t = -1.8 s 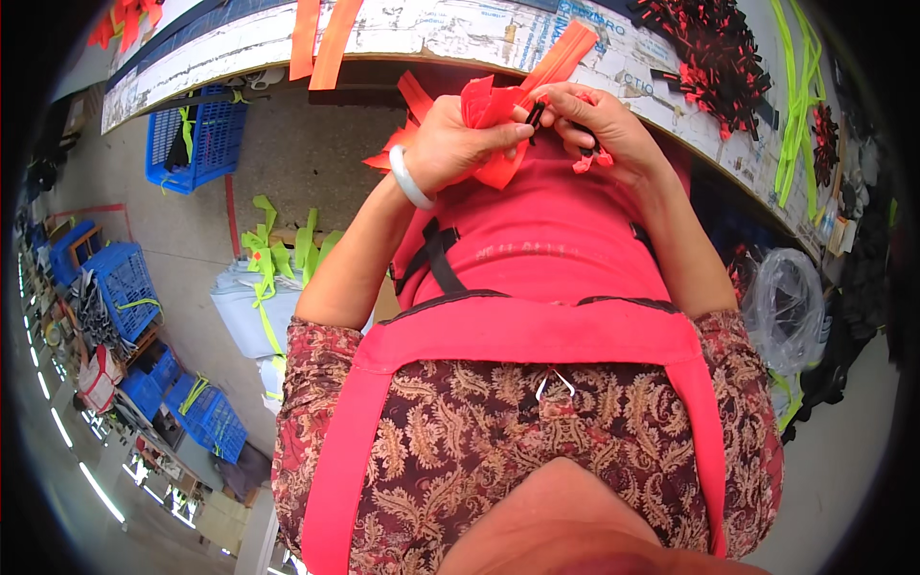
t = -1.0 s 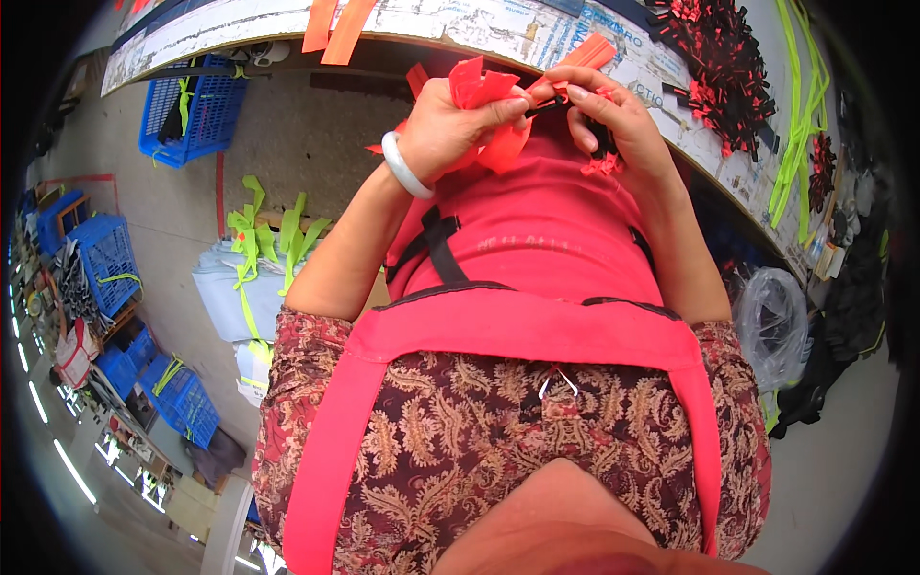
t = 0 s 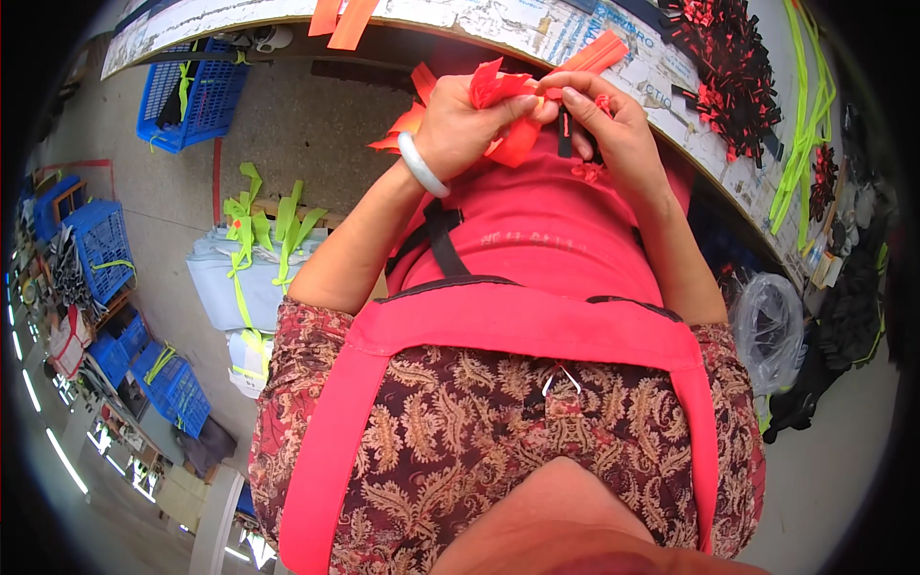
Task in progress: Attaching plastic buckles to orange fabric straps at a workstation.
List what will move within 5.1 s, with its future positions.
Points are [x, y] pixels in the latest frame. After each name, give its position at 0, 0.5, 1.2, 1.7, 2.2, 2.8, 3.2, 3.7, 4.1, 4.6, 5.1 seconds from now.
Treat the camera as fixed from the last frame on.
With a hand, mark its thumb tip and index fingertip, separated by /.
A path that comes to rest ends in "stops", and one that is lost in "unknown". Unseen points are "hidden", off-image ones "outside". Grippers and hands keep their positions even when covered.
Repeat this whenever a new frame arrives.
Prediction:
bundle of orange fabric straps: [492, 92] [492, 98] [487, 97] [462, 74] [461, 76] [471, 79] [479, 92] [484, 95] [489, 100] [483, 92] [468, 81]
handful of red and black buckles: [591, 167] [585, 167] [589, 172] [589, 138] [587, 143] [594, 108] [590, 121] [587, 126] [577, 131] [593, 122] [602, 119]
red buckle with black tab: [565, 126] [561, 131] [564, 135] [517, 123] [513, 132] [569, 110] [497, 107] [500, 110] [491, 121] [503, 113] [499, 115]
left hand: [533, 100]/[541, 96] [535, 101]/[545, 102] [531, 106]/[538, 111] [513, 87]/[516, 85] [515, 96]/[520, 94] [526, 101]/[522, 102] [529, 111]/[535, 97] [534, 115]/[543, 101] [523, 111]/[544, 102] [529, 117]/[539, 101] [537, 106]/[537, 97]
right hand: [569, 94]/[547, 91] [565, 91]/[546, 89] [562, 94]/[555, 95] [551, 96]/[543, 96] [539, 108]/[540, 110] [549, 96]/[544, 89] [532, 110]/[542, 90] [533, 112]/[544, 93] [529, 113]/[545, 100] [539, 112]/[551, 103] [539, 118]/[554, 106]

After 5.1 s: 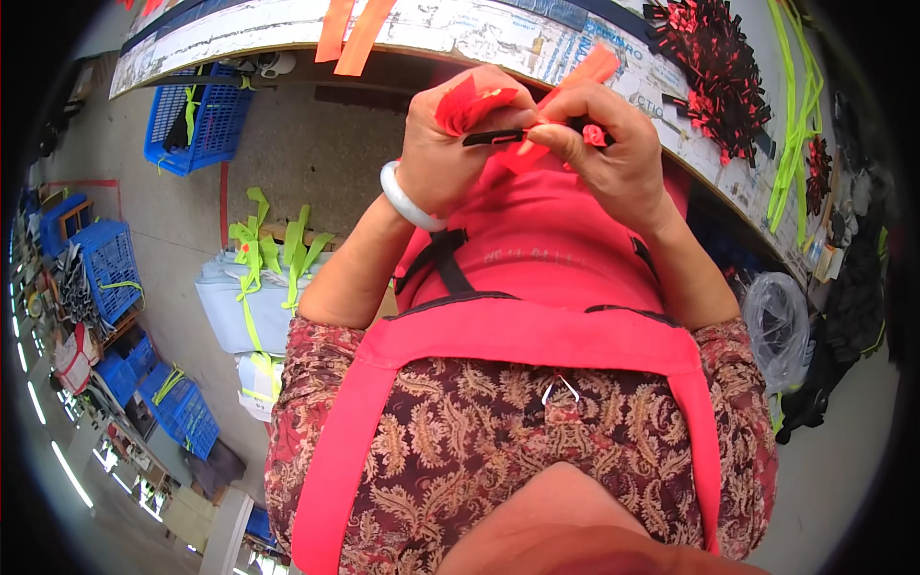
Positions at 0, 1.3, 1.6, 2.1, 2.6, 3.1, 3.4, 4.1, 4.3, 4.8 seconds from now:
bundle of orange fabric straps: [467, 106] [477, 59] [477, 70] [440, 70] [458, 72] [485, 94] [499, 101] [484, 94] [511, 107] [474, 95]
handful of red and black buckles: [594, 135] hidden [592, 82] [585, 117] [565, 117] [536, 128] [541, 129] [552, 129] [556, 138] [565, 160]
orange fabric strap: [561, 91] [391, 37] stops
orange fabric strap: hidden hidden hidden [482, 117] [489, 127] [499, 143] [487, 158] [484, 160] [490, 171] [483, 148]
left hand: [533, 127]/[532, 118] [506, 74]/[523, 79] [506, 88]/[509, 94] [472, 67]/[493, 75] [506, 100]/[504, 89] [516, 111]/[507, 107] [521, 125]/[522, 118] [515, 123]/[520, 116] [531, 138]/[538, 128] [509, 118]/[515, 104]
right hand: [535, 138]/[548, 125] [466, 167]/[474, 157] [549, 42]/[538, 33] [538, 83]/[526, 82] [526, 95]/[524, 96] [509, 123]/[508, 133] [509, 131]/[508, 117] [527, 156]/[508, 113] [515, 159]/[495, 120] [533, 109]/[531, 109]

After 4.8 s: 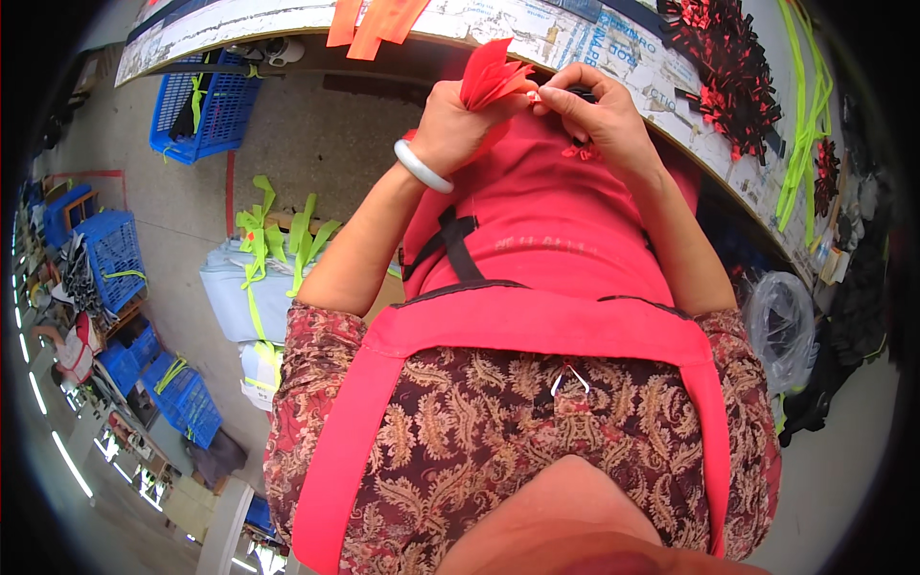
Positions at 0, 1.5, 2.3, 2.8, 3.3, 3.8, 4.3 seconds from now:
bundle of orange fabric straps: [489, 81] [465, 79] [506, 78] [506, 81] [478, 60] [466, 62] [466, 63]
handful of red and black buckles: [579, 148] [573, 165] [594, 131] [586, 130] [578, 156] [580, 162] [586, 164]
orange fabric strap: [496, 134] [495, 134] [513, 144] [513, 145] [501, 132] [532, 116] [528, 117]
red buckle with black tab: hidden hidden [575, 97] [575, 96] [540, 115] [513, 124] [507, 130]
left hand: [523, 104]/[529, 90] [502, 101]/[507, 87] [535, 107]/[539, 109] [535, 108]/[540, 103] [521, 80]/[523, 67] [512, 93]/[513, 89] [511, 97]/[517, 96]
right hand: [548, 96]/[546, 97] [535, 113]/[531, 118] [555, 110]/[552, 106] [549, 107]/[543, 99] [544, 98]/[534, 101] [541, 96]/[536, 100] [540, 109]/[537, 114]

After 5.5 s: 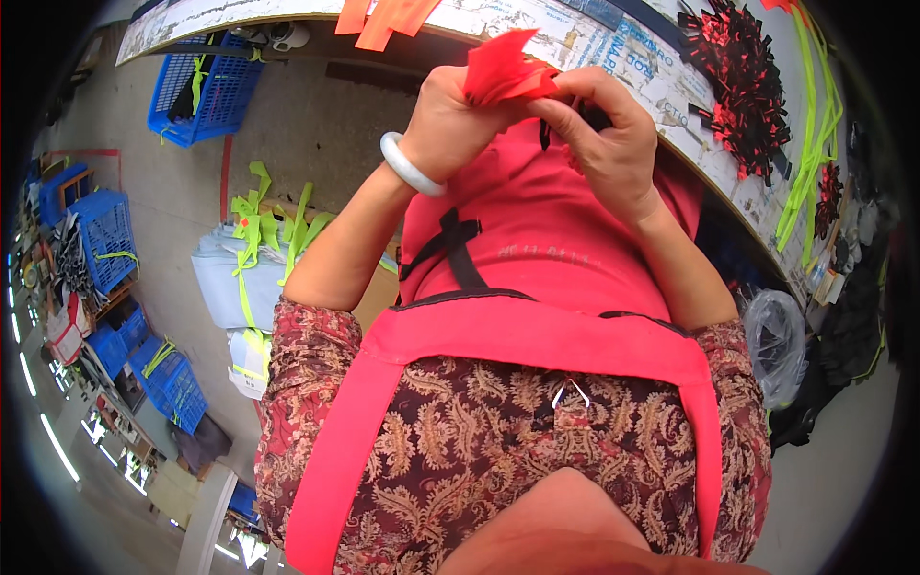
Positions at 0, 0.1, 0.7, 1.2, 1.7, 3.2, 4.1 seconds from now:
bundle of orange fabric straps: [502, 73] [495, 71] [498, 77] [492, 76] [502, 86] [481, 54] [494, 70]
orange fabric strap: [543, 89] [539, 92] [534, 102] [522, 128] [542, 101] [451, 37] [451, 37]
left hand: [535, 105]/[538, 83] [530, 106]/[533, 84] [529, 117]/[535, 93] [524, 110]/[527, 94] [532, 112]/[537, 91] [526, 83]/[525, 74] [531, 89]/[530, 84]
right hand: [540, 110]/[548, 94] [537, 112]/[550, 94] [541, 110]/[547, 98] [537, 116]/[543, 104] [537, 112]/[544, 102] [518, 63]/[511, 41] [554, 98]/[546, 100]

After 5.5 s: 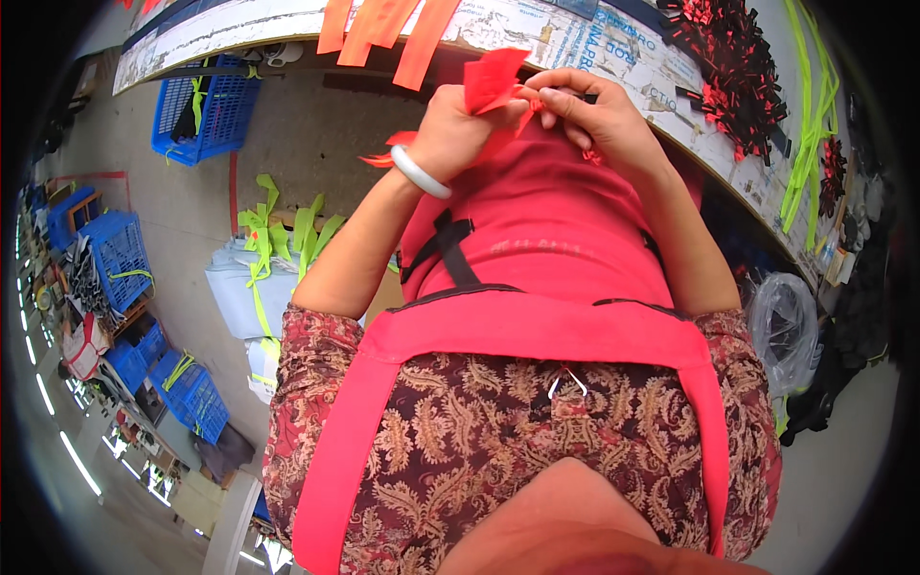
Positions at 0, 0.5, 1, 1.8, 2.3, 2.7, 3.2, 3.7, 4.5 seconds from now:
bundle of orange fabric straps: [490, 83] [481, 79] [481, 80] [443, 69] [449, 73] [450, 66] [460, 71] [467, 85] [470, 84]
handful of red and black buckles: [591, 149] [578, 154] [574, 163] [576, 150] [586, 160] [584, 157] [572, 144] [567, 120] [555, 116]
orange fabric strap: [503, 134] [497, 138] [490, 144] [479, 145] [474, 159] [472, 158] [474, 155] [471, 149] [477, 141]
red buckle with black tab: [539, 101] [536, 116] [531, 130] [505, 123] [504, 139] [506, 131] [522, 116] [509, 129] [502, 131]
left hand: [523, 115]/[527, 104] [517, 100]/[523, 98] [515, 101]/[521, 103] [495, 93]/[504, 92] [497, 107]/[507, 105] [499, 102]/[508, 101] [506, 106]/[506, 100] [507, 111]/[507, 100] [504, 106]/[508, 87]
right hand: [549, 97]/[531, 96] [542, 90]/[528, 93] [538, 96]/[531, 102] [528, 101]/[525, 100] [528, 118]/[529, 124] [526, 111]/[529, 118] [530, 95]/[524, 96] [514, 119]/[520, 101] [513, 107]/[514, 95]

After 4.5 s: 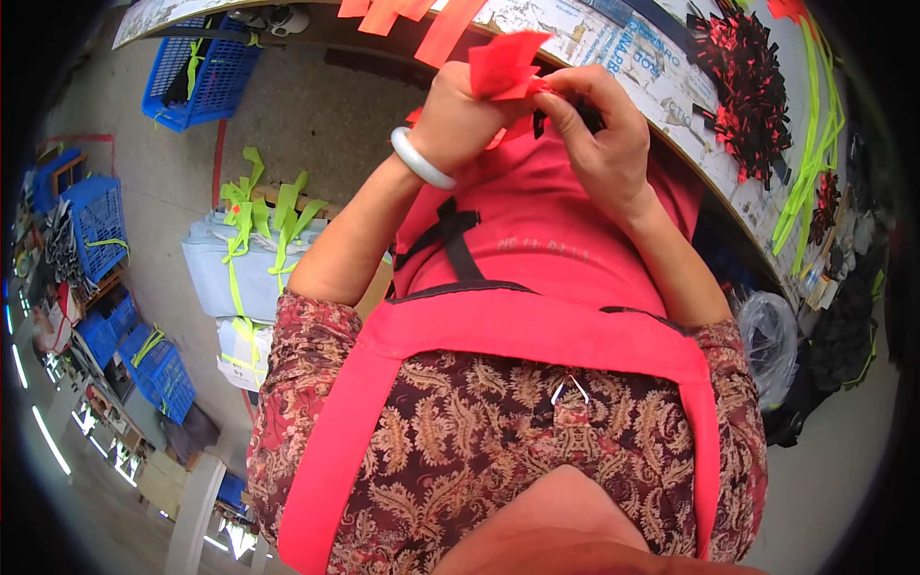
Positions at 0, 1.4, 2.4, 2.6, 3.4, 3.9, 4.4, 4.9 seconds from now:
bundle of orange fabric straps: [503, 69] [496, 69] [390, 35] [432, 45] [484, 59] [485, 71] [525, 105] [517, 85]
handful of red and black buckles: [588, 115] [592, 113] hidden hidden hidden hidden [589, 133] [596, 166]
orange fabric strap: [515, 126] [528, 114] outside [481, 18] stops
orange fabric strap: hidden hidden hidden hidden [509, 121] [506, 138] [544, 74] [517, 141]
red buckle with black tab: [539, 121] [534, 131] outside outside hidden hidden hidden hidden
left hand: [534, 97]/[542, 78] [542, 96]/[542, 80] [443, 41]/[449, 35] [487, 68]/[492, 67] [539, 90]/[535, 83] [534, 100]/[528, 102] [562, 125]/[553, 125] [549, 109]/[547, 107]
right hand: [546, 99]/[550, 87] [544, 109]/[553, 97] outside [537, 3]/outside [545, 78]/[546, 75] [548, 114]/[545, 110] [576, 56]/[568, 77] [561, 97]/[549, 97]

